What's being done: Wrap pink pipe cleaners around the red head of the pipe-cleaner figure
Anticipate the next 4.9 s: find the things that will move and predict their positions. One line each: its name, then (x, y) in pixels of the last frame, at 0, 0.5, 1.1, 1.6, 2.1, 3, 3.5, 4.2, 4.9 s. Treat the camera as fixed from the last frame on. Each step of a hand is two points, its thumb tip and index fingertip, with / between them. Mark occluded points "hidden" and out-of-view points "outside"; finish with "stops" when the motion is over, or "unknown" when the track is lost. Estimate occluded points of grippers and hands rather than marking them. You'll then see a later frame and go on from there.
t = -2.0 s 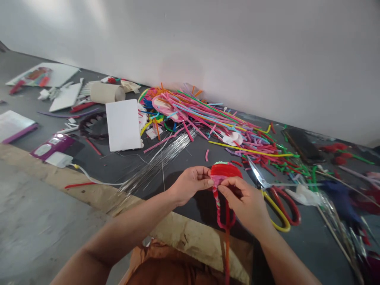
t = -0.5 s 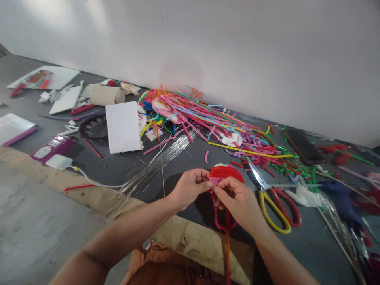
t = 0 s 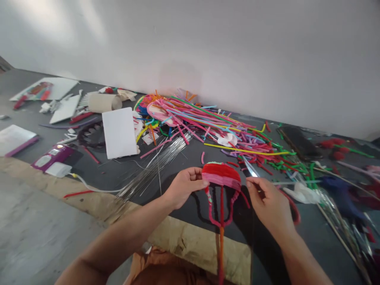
red and pink pipe-cleaner figure: (222, 196) (224, 194) (222, 194) (223, 185) (225, 196) (230, 203) (234, 207) (235, 208) (236, 210)
scissors with yellow and red handles: (262, 188) (262, 188) (265, 186) (281, 192) stops
left hand: (210, 182)/(209, 175) (207, 172)/(207, 172) (211, 178)/(205, 168) (206, 174)/(201, 161) (208, 174)/(204, 170) (215, 182)/(209, 178) (217, 184)/(210, 183) (220, 185)/(210, 184) (223, 175)/(215, 182)
right hand: (249, 183)/(246, 180) (263, 184)/(258, 180) (264, 192)/(262, 187) (257, 185)/(245, 178) (252, 183)/(243, 186) (260, 179)/(249, 190) unknown

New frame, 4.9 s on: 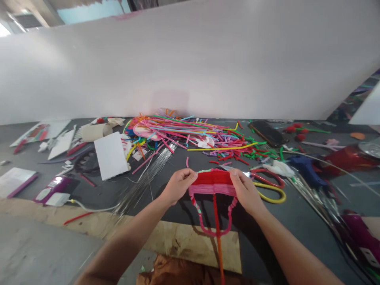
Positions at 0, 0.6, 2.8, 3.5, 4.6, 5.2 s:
red and pink pipe-cleaner figure: (214, 202) (222, 206) (199, 188) (200, 191) (212, 185) (202, 185)
left hand: (199, 173)/(196, 181) (206, 177)/(200, 184) (197, 149)/(203, 151) (196, 158)/(194, 162) (198, 173)/(198, 178) (198, 174)/(199, 178)
right hand: (231, 172)/(228, 181) (230, 171)/(227, 181) (216, 191)/(216, 196) (214, 192)/(216, 197) (232, 172)/(231, 178) (230, 174)/(222, 172)

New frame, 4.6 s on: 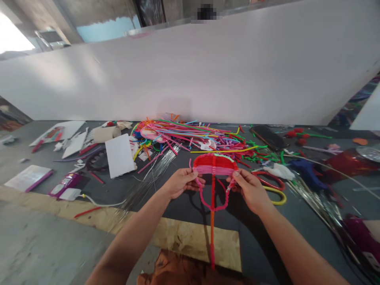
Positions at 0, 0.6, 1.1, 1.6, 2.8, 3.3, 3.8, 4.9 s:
red and pink pipe-cleaner figure: (213, 184) (203, 183) (211, 195) (206, 190) (207, 191) (208, 193) (202, 192) (198, 190)
left hand: (200, 171)/(200, 177) (200, 173)/(201, 177) (224, 188)/(231, 196) (190, 187)/(194, 183) (190, 170)/(191, 176) (192, 179)/(193, 178) (191, 182)/(192, 177) (189, 178)/(191, 177)
right hand: (232, 172)/(232, 178) (231, 173)/(223, 171) (234, 173)/(233, 181) (228, 177)/(229, 181) (226, 180)/(225, 177) (226, 180)/(224, 177) (231, 180)/(229, 175) (195, 131)/(193, 133)

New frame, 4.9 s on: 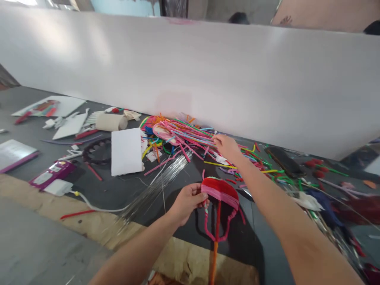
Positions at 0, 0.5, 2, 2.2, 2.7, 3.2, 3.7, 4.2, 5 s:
red and pink pipe-cleaner figure: (219, 211) (218, 212) (218, 212) (217, 211) (217, 211) (210, 200) (191, 179) (210, 194) (209, 201)
long pink pipe cleaner: hidden hidden (317, 211) (320, 222) (266, 216) (278, 197) (229, 260) (285, 205) outside
left hand: (211, 195)/(210, 192) (211, 194)/(209, 192) (214, 195)/(213, 192) (205, 193)/(205, 184) (218, 224)/(212, 224) (205, 212)/(202, 221) (191, 192)/(188, 198) (208, 208)/(206, 215) (207, 212)/(203, 220)
right hand: (215, 140)/(211, 140) (211, 130)/(212, 129) (317, 221)/(317, 217) (326, 219)/(317, 211) (277, 234)/(278, 237) (280, 214)/(279, 210) (252, 252)/(239, 245) (309, 230)/(294, 220) outside

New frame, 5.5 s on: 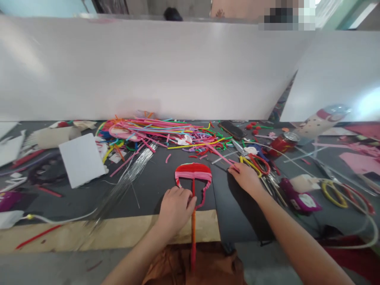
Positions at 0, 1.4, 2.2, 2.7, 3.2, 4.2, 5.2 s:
long pink pipe cleaner: (224, 159) (292, 196) (218, 165) (300, 218) (256, 215) (241, 193) (229, 188)
left hand: (193, 196)/(190, 201) (154, 169)/(156, 171) (127, 239)/(126, 244) (150, 205)/(149, 211) (170, 198)/(173, 200) (182, 187)/(185, 187) (153, 218)/(154, 225)
right hand: (231, 170)/(232, 171) (274, 223)/(277, 229) (230, 174)/(231, 178) (275, 224)/(292, 241) (256, 219)/(257, 219) (248, 199)/(243, 197) (216, 185)/(214, 182)

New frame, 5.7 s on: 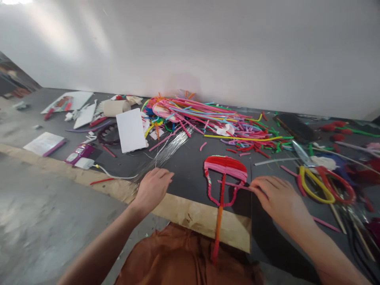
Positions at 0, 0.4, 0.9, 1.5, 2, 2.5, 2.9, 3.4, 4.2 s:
long pink pipe cleaner: (273, 198) (274, 199) (268, 202) (270, 187) (219, 170) (231, 179) (233, 174) (228, 171) (230, 168)
left hand: (168, 180)/(173, 178) (164, 191)/(173, 187) (215, 182)/(213, 181) (213, 176)/(215, 174) (191, 143)/(191, 147) (205, 155)/(208, 151) (209, 166)/(213, 165) (210, 166)/(213, 168) (214, 166)/(217, 167)
right hand: (255, 186)/(252, 187) (257, 190)/(253, 187) (250, 188)/(249, 190) (233, 183)/(234, 178) (231, 179)/(231, 179) (259, 196)/(259, 198) (266, 175)/(262, 171) (242, 169)/(237, 171) (237, 171)/(234, 172)

